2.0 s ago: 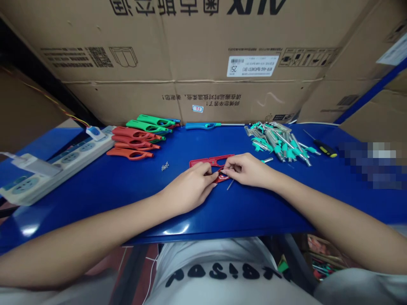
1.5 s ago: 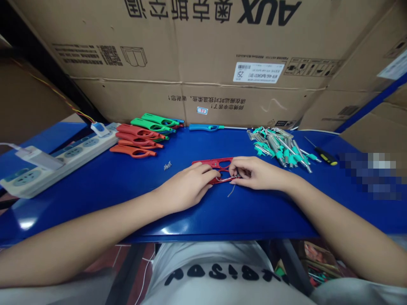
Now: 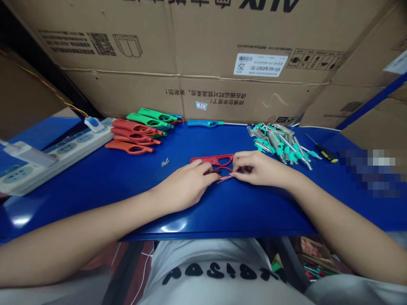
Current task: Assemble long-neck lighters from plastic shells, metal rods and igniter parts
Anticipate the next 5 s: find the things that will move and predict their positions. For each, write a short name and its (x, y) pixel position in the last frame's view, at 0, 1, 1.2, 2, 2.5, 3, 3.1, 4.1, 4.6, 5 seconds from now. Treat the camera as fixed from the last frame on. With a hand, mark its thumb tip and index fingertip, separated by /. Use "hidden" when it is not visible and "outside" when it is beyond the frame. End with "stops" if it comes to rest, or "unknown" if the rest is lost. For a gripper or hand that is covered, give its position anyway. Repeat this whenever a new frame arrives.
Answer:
teal plastic trigger: hidden hidden hidden hidden hidden hidden hidden (240, 150) (225, 170) (224, 171)
left hand: (210, 182)/(221, 181) (210, 183)/(220, 182) (209, 183)/(219, 181) (212, 181)/(219, 181) (212, 181)/(220, 180) (208, 179)/(218, 172) (209, 178)/(219, 172) (207, 180)/(216, 176) (210, 181)/(219, 174) (212, 181)/(219, 174)
right hand: (233, 174)/(238, 177) (234, 172)/(235, 174) (233, 174)/(235, 175) (227, 175)/(234, 174) (228, 175)/(234, 174) (256, 143)/(254, 140) (267, 142)/(265, 139) (246, 151)/(250, 153) (234, 171)/(234, 174) (234, 170)/(231, 175)

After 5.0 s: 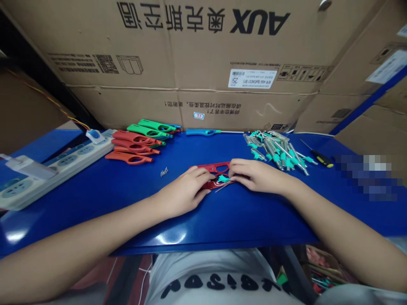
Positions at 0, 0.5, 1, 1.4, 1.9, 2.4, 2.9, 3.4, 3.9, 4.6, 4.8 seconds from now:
clear lighter gas tank: hidden hidden hidden hidden hidden hidden (258, 149) (223, 162) (217, 178) (206, 168) (205, 168)
left hand: (210, 189)/(218, 182) (208, 190)/(215, 181) (209, 192)/(215, 182) (210, 191)/(221, 177) (208, 191)/(219, 179) (210, 189)/(217, 177) (211, 188)/(214, 180) (210, 187)/(215, 181) (215, 185)/(224, 176) (209, 169)/(206, 177) (212, 170)/(206, 178)
right hand: (233, 178)/(230, 182) (229, 179)/(226, 184) (229, 180)/(226, 185) (232, 182)/(227, 184) (241, 157)/(236, 155) (260, 153)/(262, 154) (261, 153)/(264, 151) (226, 167)/(230, 165) (220, 181)/(220, 178) (228, 190)/(223, 192) (227, 182)/(225, 182)

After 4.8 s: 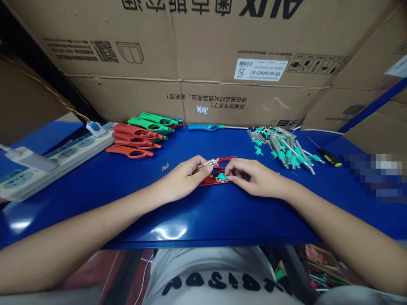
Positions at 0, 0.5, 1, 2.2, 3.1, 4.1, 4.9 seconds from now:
clear lighter gas tank: (208, 164) (210, 167) (210, 169) (211, 171) stops
left hand: (215, 166)/(208, 174) (215, 169)/(211, 176) (215, 168)/(211, 175) (221, 170)/(213, 178) stops
right hand: (230, 179)/(227, 179) (231, 180)/(233, 179) (230, 181)/(228, 178) (225, 173)/(223, 169) (227, 174)/(226, 165) (228, 170)/(225, 173) (228, 172)/(225, 174)

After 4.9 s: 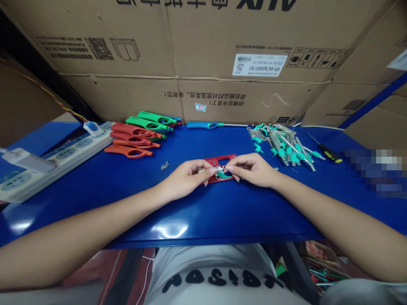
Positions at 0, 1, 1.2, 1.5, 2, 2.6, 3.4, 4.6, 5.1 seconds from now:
left hand: (219, 169)/(213, 178) (220, 172)/(220, 179) (220, 171)/(220, 177) (219, 169)/(219, 177) (220, 168)/(218, 180) (220, 169)/(222, 175) (220, 170)/(221, 178) (221, 170)/(221, 177) (215, 174)/(209, 175)
right hand: (228, 170)/(224, 172) (225, 170)/(222, 172) (224, 169)/(224, 172) (224, 165)/(227, 171) (224, 166)/(229, 172) (225, 165)/(229, 171) (223, 167)/(226, 173) (222, 164)/(227, 171) (232, 149)/(228, 163)

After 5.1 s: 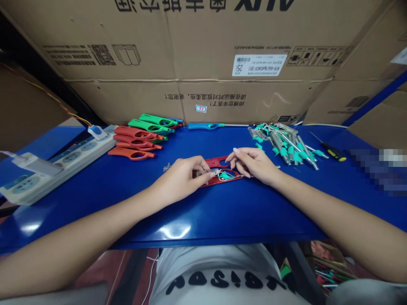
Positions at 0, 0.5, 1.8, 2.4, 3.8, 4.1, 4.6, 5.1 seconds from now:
left hand: (217, 174)/(210, 175) (211, 185)/(210, 183) (207, 186)/(206, 188) (210, 184)/(208, 185) (212, 181)/(212, 182) (211, 181)/(213, 182) (216, 186)/(223, 179) (217, 190)/(229, 183)
right hand: (233, 149)/(229, 163) (234, 148)/(230, 163) (229, 193)/(215, 186) (227, 192)/(219, 187) (232, 180)/(223, 178) (238, 178)/(235, 179) stops

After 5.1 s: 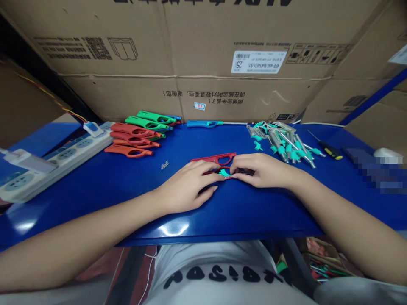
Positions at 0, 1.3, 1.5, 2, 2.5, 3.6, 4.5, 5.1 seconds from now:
red lighter shell cover half: (214, 159) (219, 154) (218, 156) (219, 166) (218, 172) (217, 173) (219, 172) (219, 169)
left hand: (215, 188)/(227, 181) (213, 173)/(222, 164) (207, 166)/(215, 155) (210, 175)/(215, 163) (209, 183)/(209, 174) (209, 180)/(208, 175) (205, 181)/(207, 175) (213, 177)/(209, 174)
right hand: (236, 176)/(232, 177) (236, 156)/(236, 157) (233, 156)/(234, 155) (230, 171)/(222, 159) (226, 180)/(221, 169) (226, 180)/(222, 170) (230, 179)/(221, 168) (230, 174)/(229, 170)

